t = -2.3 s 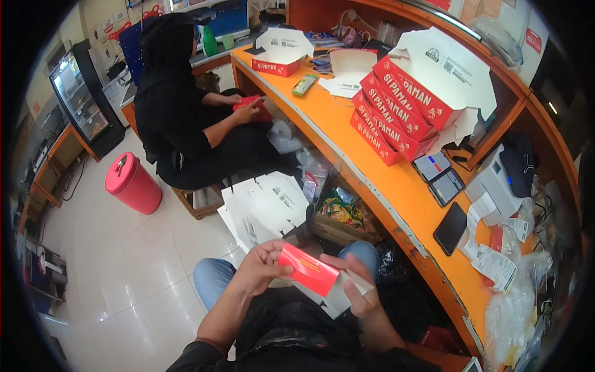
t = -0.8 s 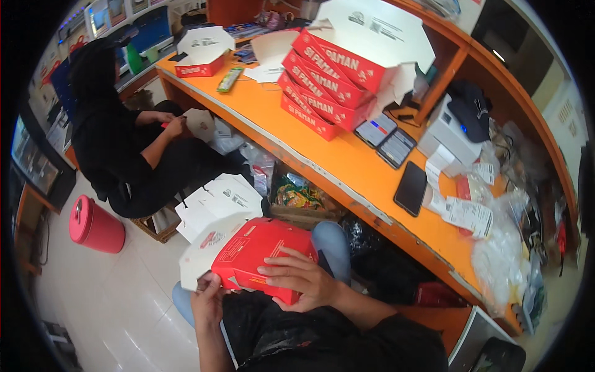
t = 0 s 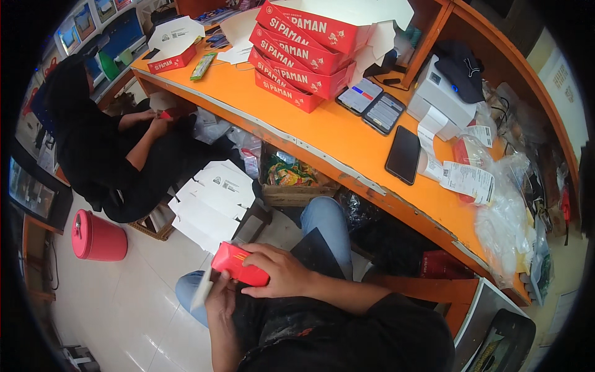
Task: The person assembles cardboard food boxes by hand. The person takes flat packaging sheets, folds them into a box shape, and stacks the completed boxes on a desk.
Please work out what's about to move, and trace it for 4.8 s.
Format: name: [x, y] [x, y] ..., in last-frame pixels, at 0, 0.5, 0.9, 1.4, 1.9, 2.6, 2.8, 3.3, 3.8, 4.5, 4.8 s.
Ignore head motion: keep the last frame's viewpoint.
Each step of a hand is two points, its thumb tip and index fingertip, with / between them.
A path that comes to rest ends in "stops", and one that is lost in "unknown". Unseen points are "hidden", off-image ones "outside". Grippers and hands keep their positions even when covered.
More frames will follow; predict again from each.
red and white cardboard food box: [236, 265] [237, 248] [256, 254] [252, 254] [264, 260] [283, 258] [275, 251] [274, 259] [222, 208] outside [330, 2]
left hand: [225, 270]/[222, 253] [195, 265]/[197, 258] [252, 298]/[239, 268] [244, 304]/[235, 277] [240, 311]/[233, 278] [256, 290]/[243, 270] [247, 280]/[237, 266] [258, 279]/[247, 270] [192, 242]/[202, 231] [239, 231]/[225, 222] [237, 228]/[232, 230]
right hand: [250, 286]/[247, 258] [265, 246]/[271, 224] [260, 258]/[250, 237] [253, 266]/[245, 248] [256, 269]/[246, 254] [255, 290]/[249, 270] [261, 281]/[256, 279] [268, 270]/[278, 264] [276, 250]/[271, 244] [345, 19]/[354, 2] [434, 106]/[439, 84]

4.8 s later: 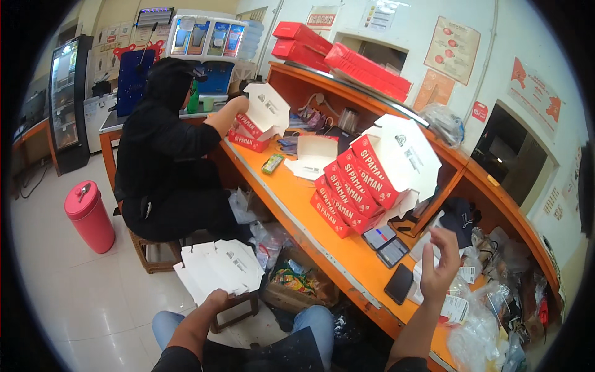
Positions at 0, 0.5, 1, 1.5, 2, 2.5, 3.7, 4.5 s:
red and white cardboard food box: [219, 268] [221, 272] [263, 328] [271, 335] [259, 336] [252, 327] [250, 325] [247, 334]
left hand: [230, 302]/[224, 301] [220, 279]/[217, 281] [269, 338]/[268, 328] [277, 339]/[282, 332] [239, 311]/[265, 318] [238, 321]/[240, 317] [245, 324]/[256, 317] [261, 341]/[266, 336]
right hand: [426, 245]/[432, 233] [291, 328]/[294, 309] [293, 346]/[286, 322] [296, 361]/[288, 346] [286, 354]/[280, 330] [284, 347]/[280, 332] [264, 356]/[256, 305] [263, 364]/[257, 312]

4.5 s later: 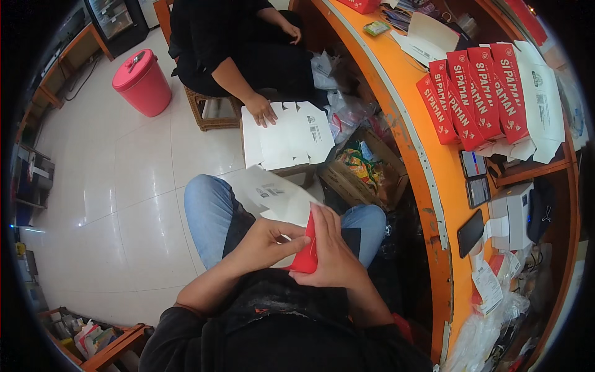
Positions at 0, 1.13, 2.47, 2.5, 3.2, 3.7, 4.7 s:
red and white cardboard food box: [293, 232] [305, 219] [319, 230] [319, 230] [334, 210] [321, 226] [533, 89]
left hand: [306, 242]/[313, 236] [303, 254]/[317, 244] [298, 264]/[297, 245] [298, 263]/[298, 244] [297, 239]/[306, 229] [297, 232]/[296, 214] [236, 195]/[239, 178]
right hand: [296, 269]/[316, 202] [345, 245]/[330, 220] [312, 249]/[318, 222] [310, 249]/[318, 222] [344, 235]/[343, 233] [303, 235]/[316, 222] [535, 109]/[541, 97]

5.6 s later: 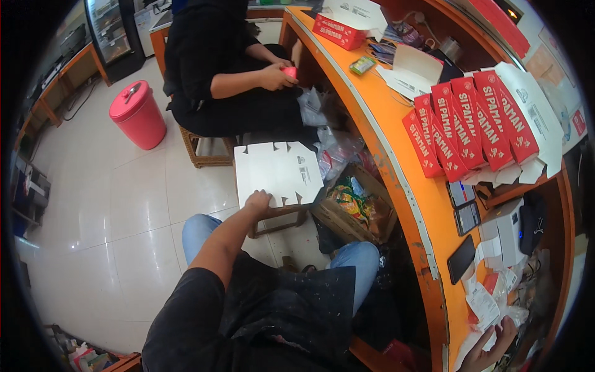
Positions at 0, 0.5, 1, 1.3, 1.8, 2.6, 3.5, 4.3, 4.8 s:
red and white cardboard food box: [277, 174] [287, 167] [302, 244] [304, 277] [305, 274] [313, 258] [282, 233] [324, 275] [333, 279]
left hand: [268, 208]/[266, 200] [267, 176]/[264, 171] [300, 255]/[308, 238] [314, 288]/[314, 267] [303, 280]/[312, 268] [286, 260]/[281, 238] [289, 260]/[271, 230] [291, 297]/[283, 266] [294, 318]/[299, 280]
right hand: [499, 323]/[508, 316] [468, 307]/[476, 297] [319, 292]/[329, 268] [326, 302]/[331, 276] [309, 301]/[307, 283] [320, 300]/[334, 287] [314, 266]/[343, 238] [325, 275]/[330, 252] [320, 278]/[328, 256]

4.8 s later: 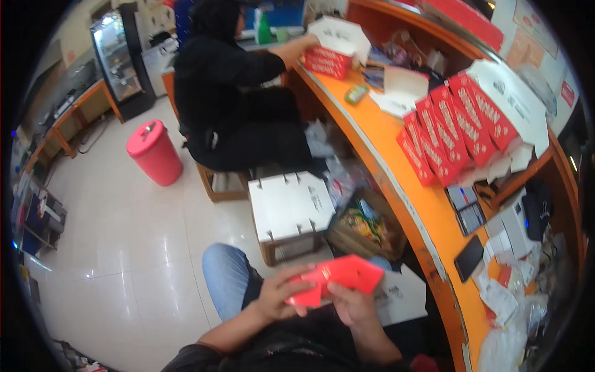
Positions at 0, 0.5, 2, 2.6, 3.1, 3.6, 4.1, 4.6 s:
red and white cardboard food box: [344, 281] [337, 275] [321, 252] [530, 75] [505, 108] [477, 108] stops
red and white cardboard food box: hidden hidden hidden hidden hidden [292, 223] [287, 202] [282, 190]
left hand: [311, 317]/[314, 284] [321, 308]/[317, 282] [271, 248]/[272, 238] [279, 263]/[271, 239] [288, 263]/[284, 252] [285, 246]/[281, 231] [275, 228]/[274, 220] [274, 207]/[272, 207]
right hand: [333, 283]/[340, 264] [335, 285]/[337, 263] [333, 295]/[340, 288] [520, 97]/[523, 102] [514, 110]/[517, 111] [458, 281]/[462, 271] [448, 298]/[452, 293] [372, 286]/[376, 279]

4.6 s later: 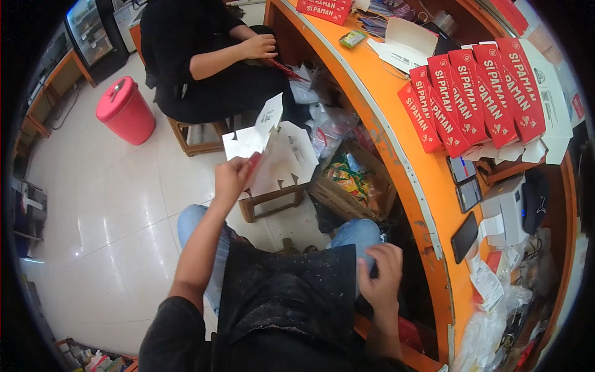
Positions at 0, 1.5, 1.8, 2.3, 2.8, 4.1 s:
red and white cardboard food box: [258, 141] [226, 235] [245, 243] [264, 248] [263, 258] [257, 231]
left hand: [249, 162]/[248, 162] [225, 245]/[217, 218] [256, 262]/[241, 234] [262, 258]/[263, 241] [254, 260]/[264, 247] [288, 249]/[283, 223]
right hand: [363, 260]/[368, 253] [270, 293]/[247, 232] [316, 249]/[290, 206] [301, 290]/[280, 264] [293, 280]/[285, 247] [282, 287]/[288, 241]

